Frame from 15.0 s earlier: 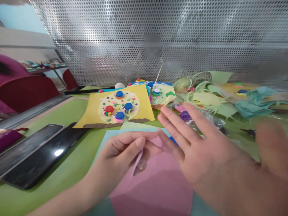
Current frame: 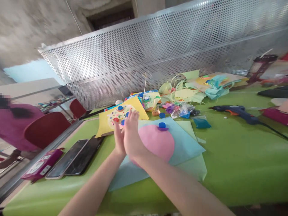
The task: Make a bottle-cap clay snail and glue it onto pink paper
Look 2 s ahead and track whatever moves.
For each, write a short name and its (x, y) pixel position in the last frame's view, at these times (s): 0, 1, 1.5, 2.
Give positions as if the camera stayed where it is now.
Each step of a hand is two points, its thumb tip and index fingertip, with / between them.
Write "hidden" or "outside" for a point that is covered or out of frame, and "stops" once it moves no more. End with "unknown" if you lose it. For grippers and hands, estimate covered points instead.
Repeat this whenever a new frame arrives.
thin lilac clay strip: hidden hidden (128, 138) (140, 137)
left hand: (113, 119)/(131, 112) (108, 112)/(120, 107) (117, 110)/(126, 112) (138, 128)/(140, 125)

